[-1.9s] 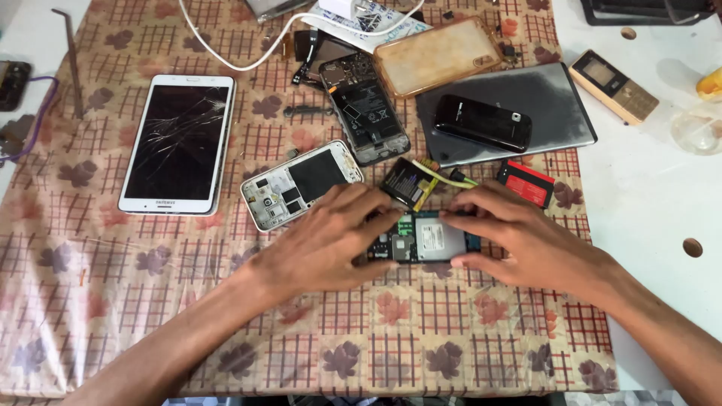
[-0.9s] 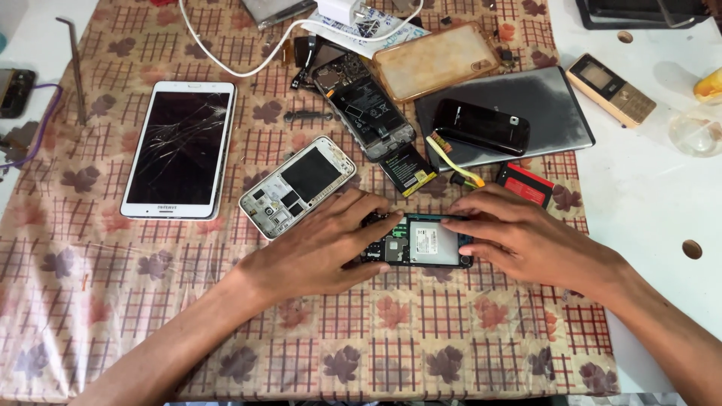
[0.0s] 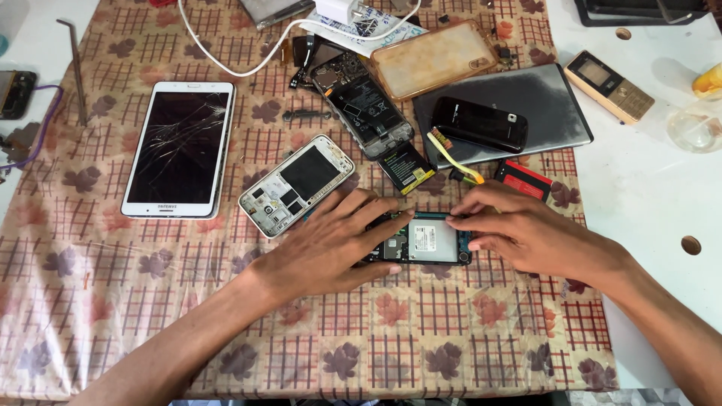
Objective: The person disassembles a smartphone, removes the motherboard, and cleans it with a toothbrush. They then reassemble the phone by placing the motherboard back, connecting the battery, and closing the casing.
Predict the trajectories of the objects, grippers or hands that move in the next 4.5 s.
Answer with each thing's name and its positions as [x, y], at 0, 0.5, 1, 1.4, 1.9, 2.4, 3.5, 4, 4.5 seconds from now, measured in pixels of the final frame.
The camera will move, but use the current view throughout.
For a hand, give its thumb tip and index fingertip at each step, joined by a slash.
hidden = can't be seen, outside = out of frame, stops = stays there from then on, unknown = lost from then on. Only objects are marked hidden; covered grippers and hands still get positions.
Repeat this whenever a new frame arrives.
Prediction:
blue-green phone motherboard: hidden hidden [340, 233] [337, 228] [340, 221] [403, 235] [421, 285] [433, 243] [433, 232]
left hand: [395, 275]/[403, 217] [397, 274]/[404, 217] [338, 275]/[349, 220] [322, 237]/[326, 212] [348, 229]/[353, 221] [387, 245]/[402, 216] [409, 289]/[423, 247] [398, 249]/[402, 252] [379, 260]/[388, 209]
right hand: [472, 253]/[448, 232] [471, 254]/[450, 229] [465, 254]/[446, 235] [471, 253]/[456, 237] [468, 255]/[455, 240] [447, 282]/[432, 247] [449, 298]/[435, 291] [469, 233]/[458, 222] [455, 239]/[459, 210]

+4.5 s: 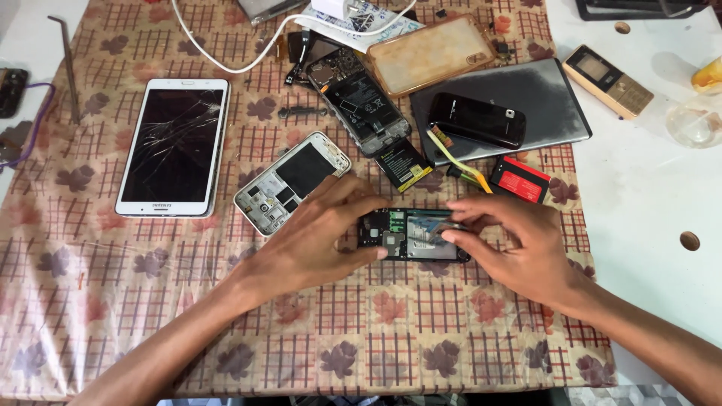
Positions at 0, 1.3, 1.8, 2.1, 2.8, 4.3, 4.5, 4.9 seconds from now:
blue-green phone motherboard: [431, 229] [391, 236] [389, 235] [387, 233] [386, 234] [389, 239] stops
left hand: [376, 258]/[385, 207] [362, 266]/[388, 196] [351, 271]/[390, 205] [367, 263]/[390, 205] [369, 264]/[385, 207] [383, 264]/[386, 232] [383, 264]/[386, 231] [380, 258]/[387, 234]
right hand: [453, 236]/[457, 207] [419, 270]/[414, 260] [420, 262]/[408, 254] [423, 266]/[403, 257] [406, 268]/[401, 241] [413, 259]/[408, 234] [424, 245]/[414, 233] [432, 262]/[411, 260]

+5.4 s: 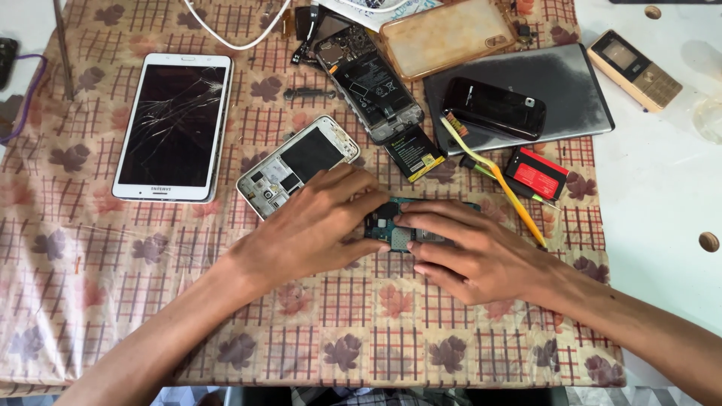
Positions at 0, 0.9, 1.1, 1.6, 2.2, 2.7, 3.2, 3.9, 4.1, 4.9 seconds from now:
yellow toothbrush: [499, 176] [499, 176] [499, 176] [499, 176] [499, 176] [499, 176] [499, 176] [499, 176] [499, 176] [470, 203]
left hand: [381, 250]/[383, 203] [363, 234]/[378, 203] [360, 246]/[382, 201] [362, 248]/[381, 209] [367, 243]/[376, 221] [379, 258]/[376, 230] [378, 253]/[409, 232] [383, 256]/[399, 213] [391, 259]/[402, 215] [383, 253]/[393, 208]
right hand: [423, 272]/[421, 253] [421, 271]/[416, 252] [428, 259]/[396, 249] [426, 257]/[397, 244] [426, 260]/[401, 240] [448, 224]/[439, 222] [431, 213]/[439, 173] [489, 165]/[506, 148] [507, 174]/[512, 161] [503, 209]/[467, 201]

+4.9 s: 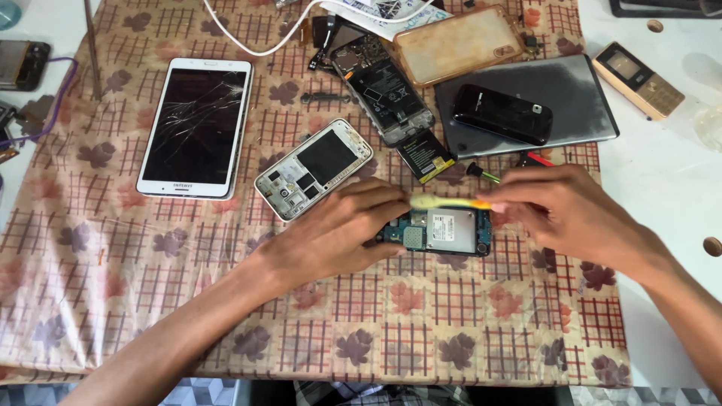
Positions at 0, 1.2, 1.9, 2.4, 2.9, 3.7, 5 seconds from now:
blue-green phone motherboard: [407, 230] [401, 226] [400, 237] [403, 242] [419, 160] [416, 192] [414, 195]
yellow toothbrush: [483, 204] [496, 182] [507, 180] [503, 185] [501, 185] [468, 199] [473, 198]
left hand: [395, 253]/[406, 209] [390, 225]/[412, 187] [382, 272]/[425, 226] [399, 284]/[418, 221] [394, 131]/[460, 146] [404, 131]/[462, 183] [408, 141]/[480, 152]
right hand: [512, 213]/[477, 204] [498, 185]/[486, 173] [502, 184]/[491, 169] [497, 186]/[488, 172] [495, 184]/[485, 171] [496, 211]/[480, 197] [491, 195]/[476, 197]

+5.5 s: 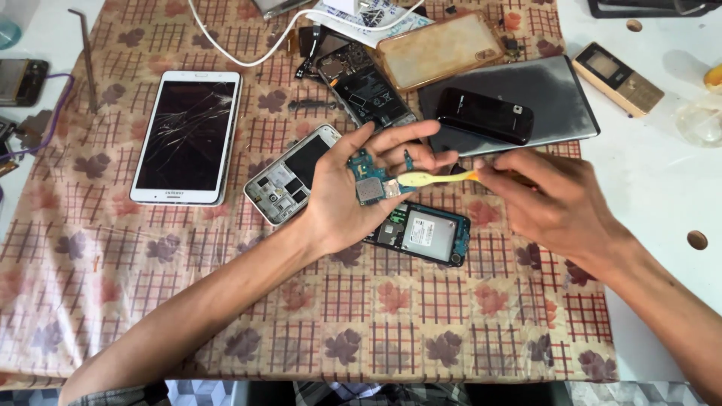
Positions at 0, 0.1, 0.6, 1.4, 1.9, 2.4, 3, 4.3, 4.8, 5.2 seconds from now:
blue-green phone motherboard: [378, 180] [386, 175] [386, 176] [388, 171] [412, 195] [403, 191] [406, 195] [374, 181] [368, 172] [354, 163]
yellow toothbrush: [472, 175] [449, 194] [452, 188] [426, 209] [452, 199] [465, 172] [458, 176] [464, 178] [438, 191] [432, 202]
left hand: [370, 122]/[439, 126] [371, 131]/[433, 131] [374, 125]/[442, 138] [379, 120]/[443, 123] [419, 136]/[485, 155] [398, 121]/[472, 136] [389, 131]/[463, 148] [366, 126]/[434, 141] [354, 119]/[417, 115] [335, 105]/[396, 99]
right hand: [497, 180]/[480, 173] [475, 197]/[464, 192] [477, 191]/[468, 191] [455, 212]/[439, 209] [475, 196]/[466, 192] [482, 176]/[479, 175] [481, 180]/[473, 175] [479, 171]/[474, 175] [461, 202]/[461, 198] [447, 218]/[446, 213]

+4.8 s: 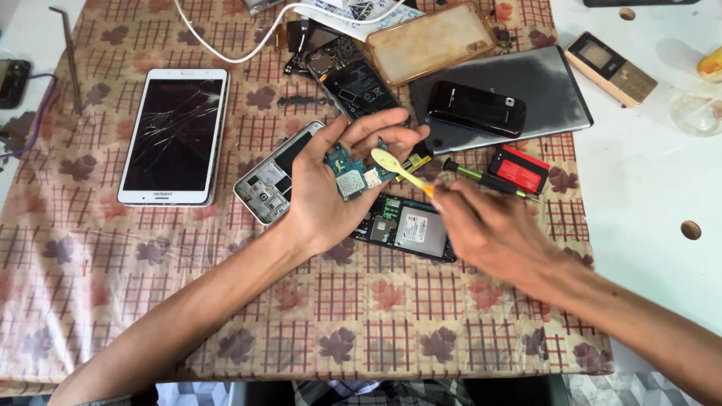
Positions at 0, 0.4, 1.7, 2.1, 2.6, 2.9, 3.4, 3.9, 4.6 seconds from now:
blue-green phone motherboard: [357, 171] [342, 163] [384, 191] [368, 180] [374, 187] [372, 183] [354, 165] stops
yellow toothbrush: [429, 189] [422, 200] [420, 214] [436, 190] [436, 196] [440, 192] [438, 181] [408, 215] [427, 194]
left hand: [341, 119]/[404, 114] [321, 106]/[383, 98] [379, 130]/[450, 156] [356, 119]/[432, 136] [377, 136]/[438, 160] [379, 132]/[439, 158] [344, 114]/[409, 130] [326, 113]/[388, 111] [331, 108]/[397, 106]
right hand: [452, 199]/[451, 196] [437, 216]/[437, 211] [450, 214]/[435, 209] [473, 204]/[451, 191] [473, 202]/[451, 198] [484, 204]/[456, 195] [469, 196]/[451, 185] [442, 236]/[426, 221] [444, 215]/[441, 201]

